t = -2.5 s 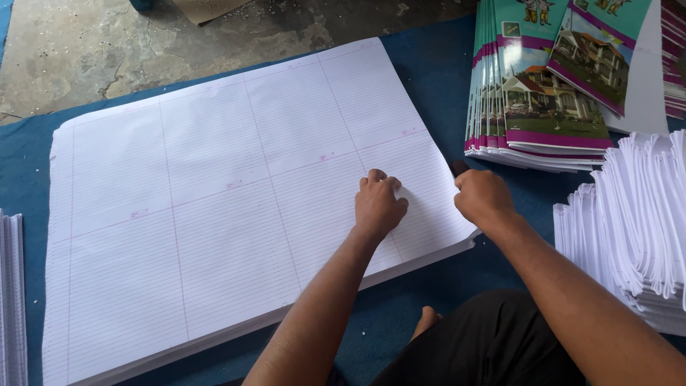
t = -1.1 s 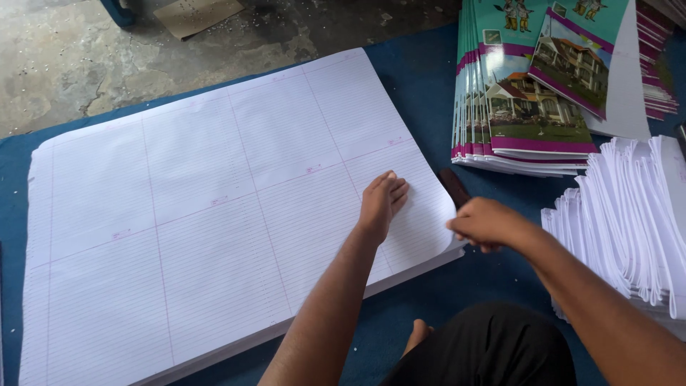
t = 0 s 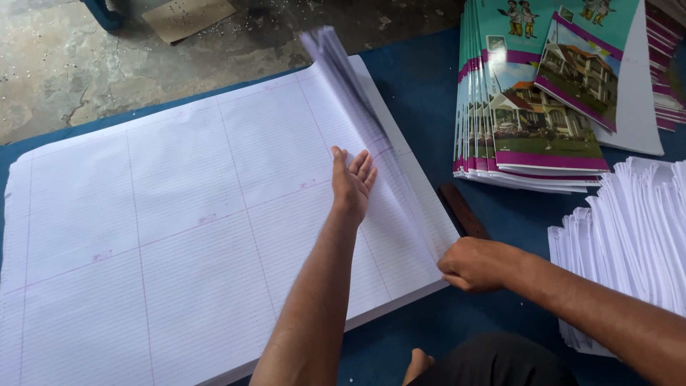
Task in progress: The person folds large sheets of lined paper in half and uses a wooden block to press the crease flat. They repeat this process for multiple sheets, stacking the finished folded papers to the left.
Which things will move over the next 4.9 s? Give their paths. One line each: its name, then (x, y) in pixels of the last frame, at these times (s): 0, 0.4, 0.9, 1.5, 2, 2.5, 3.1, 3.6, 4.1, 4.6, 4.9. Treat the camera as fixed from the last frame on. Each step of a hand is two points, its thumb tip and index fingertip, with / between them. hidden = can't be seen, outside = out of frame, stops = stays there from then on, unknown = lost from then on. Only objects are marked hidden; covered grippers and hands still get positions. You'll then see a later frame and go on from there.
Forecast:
left hand: (335, 151)/(343, 154) (334, 142)/(343, 146) (372, 140)/(355, 140) (371, 146)/(358, 136) (377, 142)/(370, 139) (376, 146)/(369, 140) (373, 151)/(361, 136) (377, 146)/(378, 145) (373, 147)/(378, 154) (369, 146)/(375, 153) (374, 149)/(364, 131)
right hand: (447, 278)/(461, 281) (448, 278)/(465, 281) (445, 277)/(465, 280) (445, 276)/(464, 279) (444, 275)/(462, 277) (444, 275)/(461, 278) (443, 276)/(460, 279) (442, 276)/(459, 279) (442, 276)/(460, 276) (414, 190)/(430, 201) (399, 165)/(412, 164)

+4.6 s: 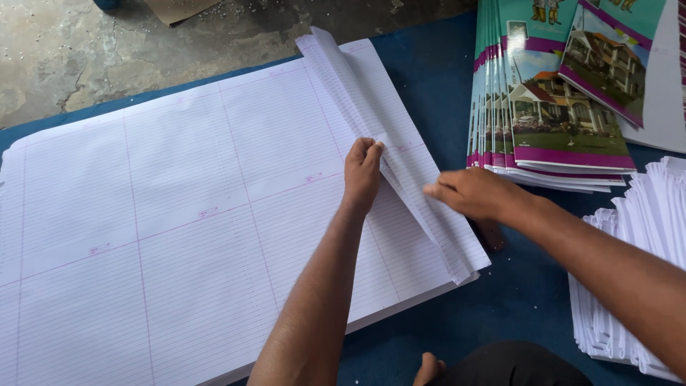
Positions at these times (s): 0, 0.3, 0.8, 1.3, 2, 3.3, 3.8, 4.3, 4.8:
bunch of large lined paper sheets: (236, 212) (238, 214) (247, 209) (246, 214) (257, 219) (148, 247) stops
left hand: (378, 143)/(384, 151) (384, 147)/(373, 128) (385, 147)/(386, 142) (413, 147)/(401, 163) (262, 215)/(261, 219) (47, 287)/(40, 291) (35, 289)/(33, 292) (41, 288)/(32, 289) (33, 290)/(31, 287)
right hand: (426, 191)/(442, 203) (410, 164)/(423, 163) (437, 178)/(442, 187) (408, 180)/(420, 182) (325, 227)/(333, 190) (228, 254)/(242, 197) (227, 252)/(240, 197) (226, 216)/(250, 176) (229, 219)/(242, 179)

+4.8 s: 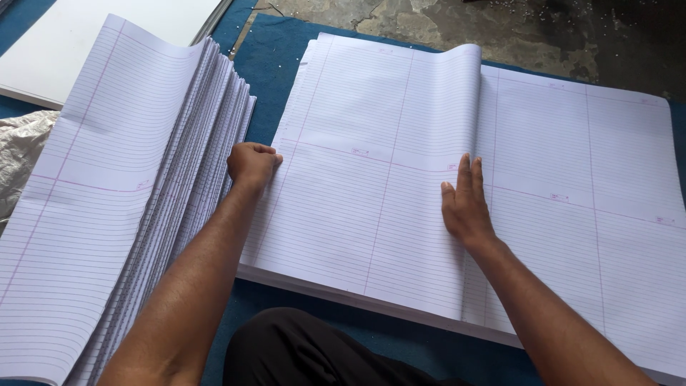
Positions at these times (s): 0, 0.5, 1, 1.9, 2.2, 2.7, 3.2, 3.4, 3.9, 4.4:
dark wooden block: outside outside outside outside outside outside (685, 252) (607, 234) (511, 215) (514, 199)
left hand: (276, 158)/(275, 155) (277, 159)/(274, 151) (401, 208)/(391, 152) (402, 218)/(399, 155) (400, 218)/(397, 158) (394, 215)/(393, 153) (393, 214)/(411, 152) (396, 213)/(409, 152) (423, 216)/(409, 153) (422, 216)/(412, 152)
right hand: (445, 183)/(470, 155) (436, 188)/(464, 154) (432, 191)/(471, 156) (608, 239)/(628, 226) (678, 277)/outside (677, 313)/outside (643, 240)/(640, 227) (551, 218)/(537, 197) (457, 216)/(446, 192) (465, 204)/(457, 182)

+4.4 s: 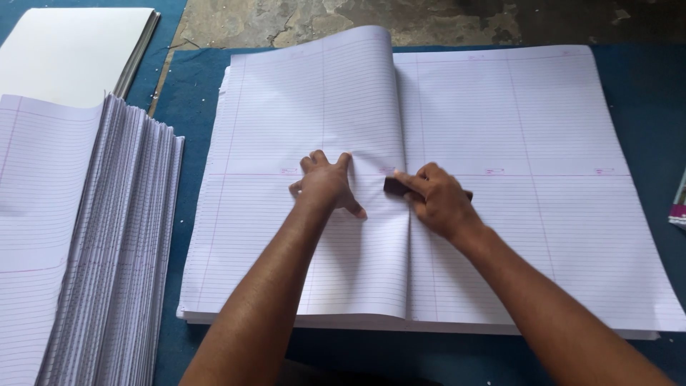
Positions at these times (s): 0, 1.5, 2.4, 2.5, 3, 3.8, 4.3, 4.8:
dark wooden block: (428, 191) (416, 63) (418, 130) (421, 141) (419, 200) (430, 288) (435, 273) (545, 215)
left hand: (366, 219)/(348, 155) (367, 218)/(349, 154) (366, 219)/(349, 154) (366, 219)/(348, 154) (364, 219)/(333, 173) (361, 216)/(331, 177) stops
right hand: (408, 197)/(395, 177) (403, 65)/(412, 46) (398, 134)/(395, 114) (399, 147)/(394, 126) (397, 208)/(384, 185) (413, 300)/(389, 283) (417, 277)/(401, 254) (524, 201)/(539, 183)

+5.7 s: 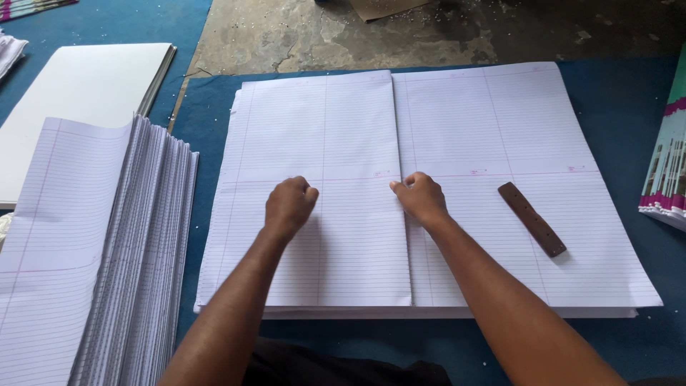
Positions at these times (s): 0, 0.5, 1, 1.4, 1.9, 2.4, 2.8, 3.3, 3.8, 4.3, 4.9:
bunch of large lined paper sheets: (311, 182) (330, 184) (377, 186) (353, 187) (351, 185) (345, 186) (341, 185) stops
left hand: (311, 191)/(307, 197) (257, 203)/(241, 202) (285, 206)/(283, 197) (287, 204)/(289, 198) (288, 202)/(291, 196) (296, 201)/(295, 195) (306, 202)/(295, 195) (303, 203)/(296, 198) (303, 201)/(296, 197) (302, 202)/(297, 197) (301, 194)/(307, 197)
right hand: (391, 183)/(405, 188) (413, 175)/(415, 186) (459, 173)/(464, 183) (396, 182)/(406, 169) (393, 199)/(391, 172) (356, 212)/(375, 168) (339, 215)/(360, 170) (339, 218)/(359, 173) (339, 217)/(360, 173) (337, 221)/(358, 177) (358, 185)/(363, 169)

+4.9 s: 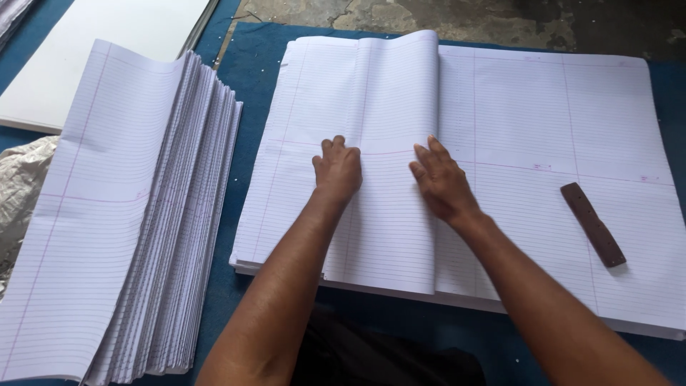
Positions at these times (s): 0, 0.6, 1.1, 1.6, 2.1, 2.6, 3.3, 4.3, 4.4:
dark wooden block: (593, 225) (588, 228) (576, 212) (459, 175) (449, 191) (451, 141) (452, 67) (445, 88) (445, 99)
left hand: (348, 165)/(353, 170) (371, 189)/(357, 174) (368, 192)/(379, 145) (372, 187)/(383, 141) (372, 186)/(382, 141) (370, 185)/(392, 138) (366, 167)/(393, 137) (369, 184)/(387, 138) (370, 191)/(382, 138)
right hand: (413, 164)/(418, 148) (551, 194)/(572, 166) (561, 220)/(574, 213) (456, 180)/(440, 159) (433, 201)/(431, 179) (434, 151)/(436, 130) (439, 77)/(444, 59) (434, 99)/(437, 80) (432, 110)/(435, 91)

